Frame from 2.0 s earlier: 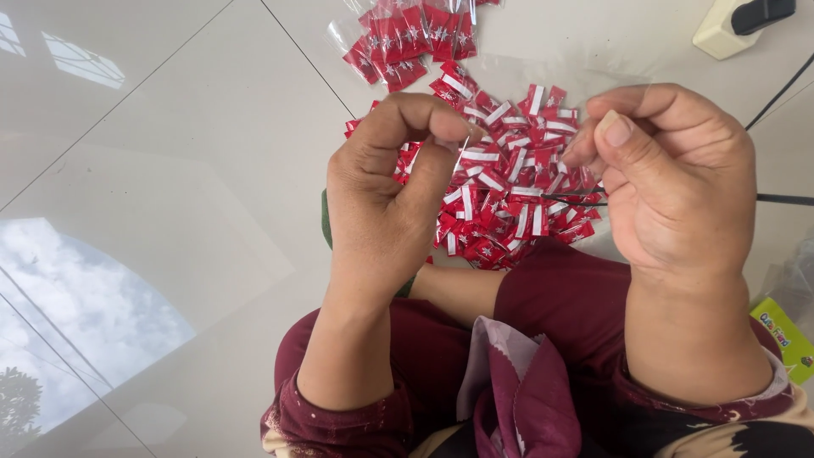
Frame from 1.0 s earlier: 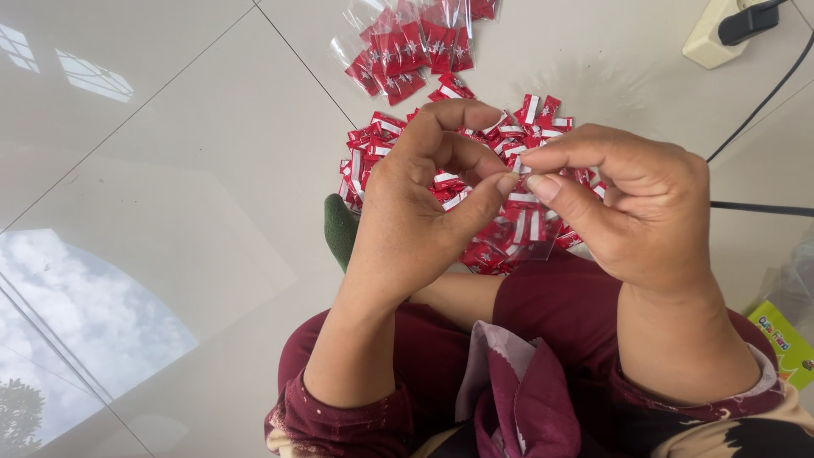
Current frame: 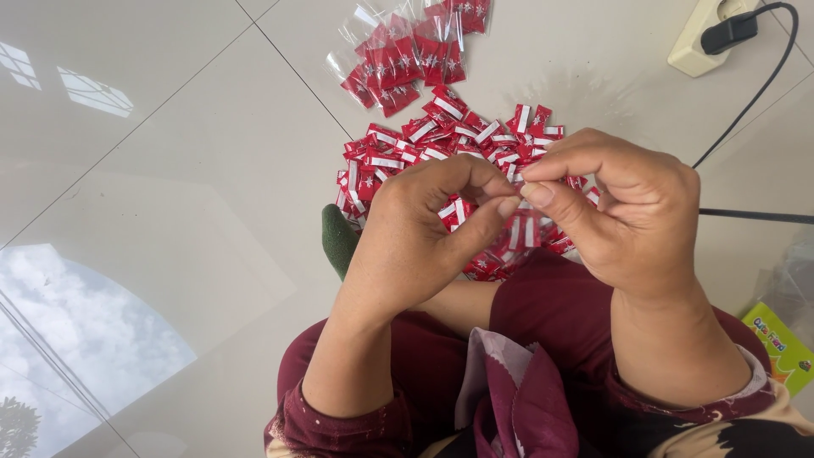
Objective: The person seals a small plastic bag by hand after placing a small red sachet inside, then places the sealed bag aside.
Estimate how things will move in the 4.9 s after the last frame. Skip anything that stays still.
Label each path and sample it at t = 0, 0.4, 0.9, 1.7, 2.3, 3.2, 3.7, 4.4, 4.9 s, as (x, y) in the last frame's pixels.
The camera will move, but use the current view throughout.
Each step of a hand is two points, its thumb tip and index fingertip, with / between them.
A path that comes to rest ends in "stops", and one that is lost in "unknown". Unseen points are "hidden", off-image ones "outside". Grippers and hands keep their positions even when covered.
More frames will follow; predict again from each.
small clear plastic bag: (519, 225) (522, 231) (485, 208) (480, 195) (497, 218) (504, 237) (506, 234) (502, 247) (505, 239)
left hand: (510, 204)/(507, 210) (506, 220)/(504, 218) (454, 184)/(438, 180) (434, 171)/(434, 167) (473, 206)/(466, 197) (488, 216)/(480, 231) (478, 217)/(477, 231) (483, 209)/(476, 223) (493, 217)/(488, 229)
right hand: (525, 178)/(531, 173) (532, 184)/(533, 183) (530, 188)/(534, 181) (509, 200)/(515, 187) (516, 192)/(517, 183) (519, 193)/(516, 171) (530, 194)/(520, 184) (681, 130)/(740, 10) (518, 202)/(512, 180)

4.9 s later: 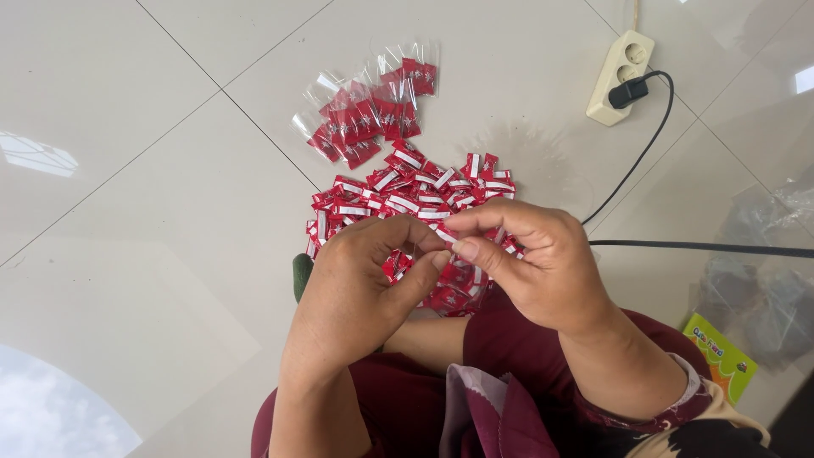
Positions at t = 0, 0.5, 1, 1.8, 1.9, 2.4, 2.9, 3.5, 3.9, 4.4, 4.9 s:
small clear plastic bag: (453, 274) (441, 244) (442, 254) (432, 247) (429, 246) (449, 222) (453, 217) (446, 217) (446, 232) (463, 264) (465, 270)
left hand: (441, 255)/(437, 265) (408, 227)/(390, 213) (421, 241)/(420, 237) (386, 225)/(388, 231) (373, 219)/(384, 226) (394, 200)/(409, 215) (405, 214)/(400, 208) (379, 208)/(381, 213) (402, 225)/(406, 223) (439, 244)/(438, 210) (439, 237)/(428, 192)
right hand: (461, 241)/(454, 222) (476, 231)/(479, 219) (462, 247)/(463, 234) (456, 260)/(456, 254) (468, 255)/(463, 249) (522, 225)/(506, 217) (525, 204)/(507, 201) (519, 217)/(509, 215) (486, 207)/(488, 164) (468, 236)/(458, 214) (463, 240)/(459, 228)

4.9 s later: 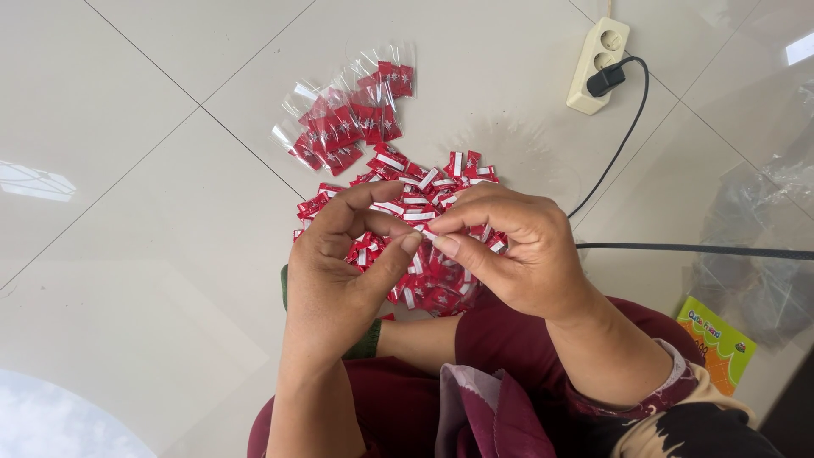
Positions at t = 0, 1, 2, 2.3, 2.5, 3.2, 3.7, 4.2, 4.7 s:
small clear plastic bag: (440, 267) (440, 266) (438, 274) (438, 275) (439, 275) (446, 275) (438, 271) (438, 273) (456, 274)
left hand: (413, 235)/(400, 192) (415, 237)/(415, 243) (418, 243)/(414, 248) (423, 246)/(419, 251) (423, 246)/(419, 253) (425, 252)/(422, 256) (412, 242)/(412, 249) (423, 242)/(417, 249) (438, 242)/(435, 243)
right hand: (437, 237)/(431, 225) (439, 237)/(442, 228) (435, 252)/(457, 262) (436, 247)/(451, 257) (436, 250)/(447, 258) (450, 236)/(461, 252) (443, 241)/(448, 244) (444, 241)/(450, 242) (450, 221)/(464, 229)

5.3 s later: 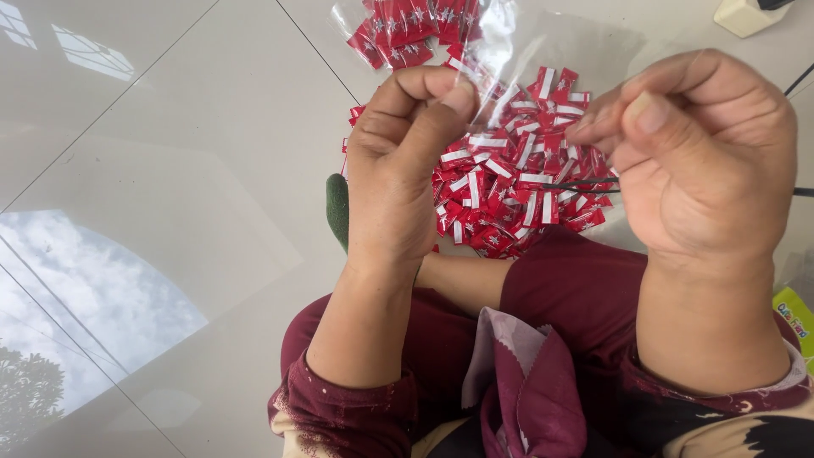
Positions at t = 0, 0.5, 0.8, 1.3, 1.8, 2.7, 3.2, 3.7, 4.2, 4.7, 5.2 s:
small clear plastic bag: (541, 83) (526, 115) (539, 179) (532, 243) (540, 266) (512, 223) (505, 82) (506, 58) (508, 66) stops
left hand: (458, 96)/(464, 95) (457, 113)/(464, 111) (476, 188)/(476, 205) (464, 249)/(467, 259) (468, 271)/(465, 281) (460, 247)/(458, 244) (455, 92)/(450, 93) (447, 78)/(454, 83) (453, 76)/(459, 87) (447, 79)/(452, 84) (443, 81)/(449, 86)
right hand: (630, 109)/(629, 94) (660, 101)/(630, 115) (624, 152)/(608, 170) (610, 225)/(591, 224) (622, 253)/(600, 252) (575, 234)/(564, 212) (576, 76)/(562, 39) (567, 52)/(558, 23) (576, 33)/(569, 43) (573, 38)/(561, 43) (567, 43)/(545, 32)

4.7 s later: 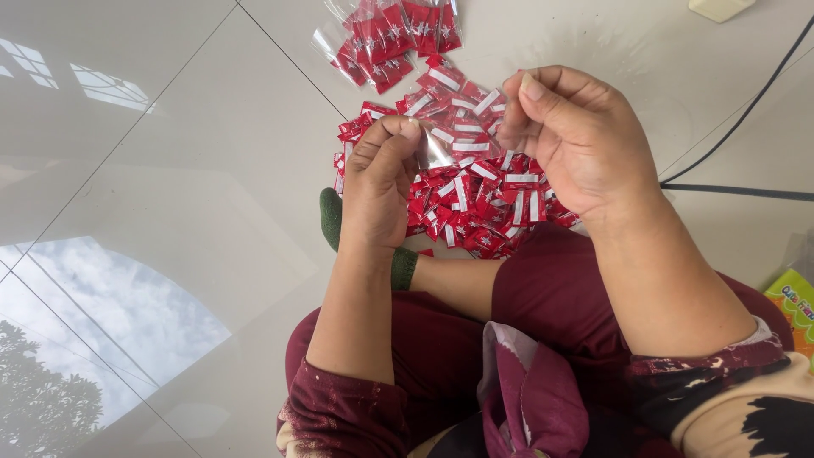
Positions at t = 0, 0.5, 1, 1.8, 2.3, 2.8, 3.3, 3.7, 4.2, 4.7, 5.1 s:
small clear plastic bag: (463, 117) (460, 114) (469, 110) (467, 102) (464, 102) (474, 113) (492, 172) (469, 186) stops
left hand: (413, 130)/(418, 134) (409, 131)/(415, 136) (412, 135)/(417, 135) (422, 130)/(417, 132) (414, 132)/(420, 119) (419, 114)/(421, 115) (472, 164)/(470, 153) (453, 143)/(458, 158) (452, 143)/(453, 148) (451, 145)/(453, 153) (450, 142)/(456, 147)
right hand: (523, 88)/(512, 92) (515, 94)/(496, 83) (527, 86)/(518, 96) (521, 89)/(510, 76) (521, 96)/(513, 79) (526, 94)/(518, 80) (498, 118)/(491, 106) (474, 148)/(469, 129) (480, 131)/(483, 132) (479, 133)/(482, 135) (476, 137)/(476, 130)

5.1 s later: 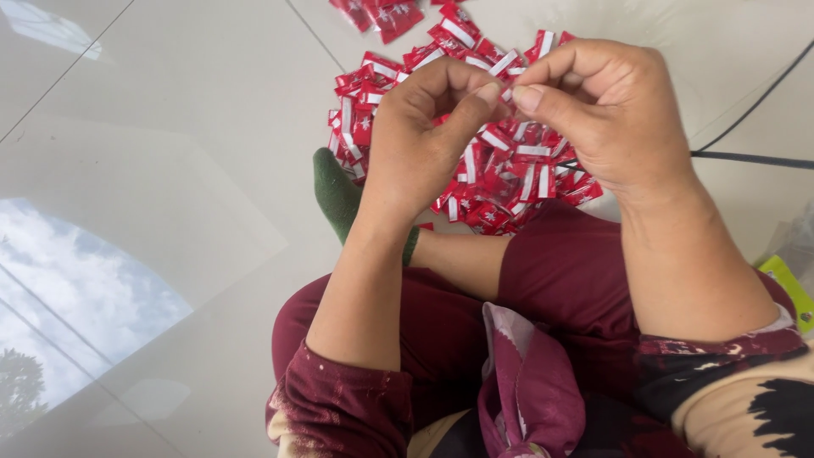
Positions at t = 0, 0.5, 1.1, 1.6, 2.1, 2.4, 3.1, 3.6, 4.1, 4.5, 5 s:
small clear plastic bag: (501, 146) (510, 139) (494, 138) (510, 163) (503, 154) (504, 155) (504, 146) (511, 151) (505, 153) stops
left hand: (494, 92)/(499, 100) (503, 105)/(497, 107) (465, 88)/(457, 87) (489, 120)/(485, 129) (492, 129)/(487, 123) (491, 135)/(490, 128) (487, 103)/(476, 103) (485, 110)/(482, 112) (492, 110)/(485, 111) (481, 112)/(482, 110) (660, 312)/(647, 309)
right hand: (511, 93)/(514, 85) (524, 79)/(522, 63) (503, 93)/(509, 48) (510, 86)/(508, 45) (517, 87)/(513, 61) (514, 97)/(509, 68) (506, 105)/(500, 95) (523, 91)/(514, 76) (502, 109)/(493, 88) (506, 109)/(494, 91) (498, 105)/(489, 87)

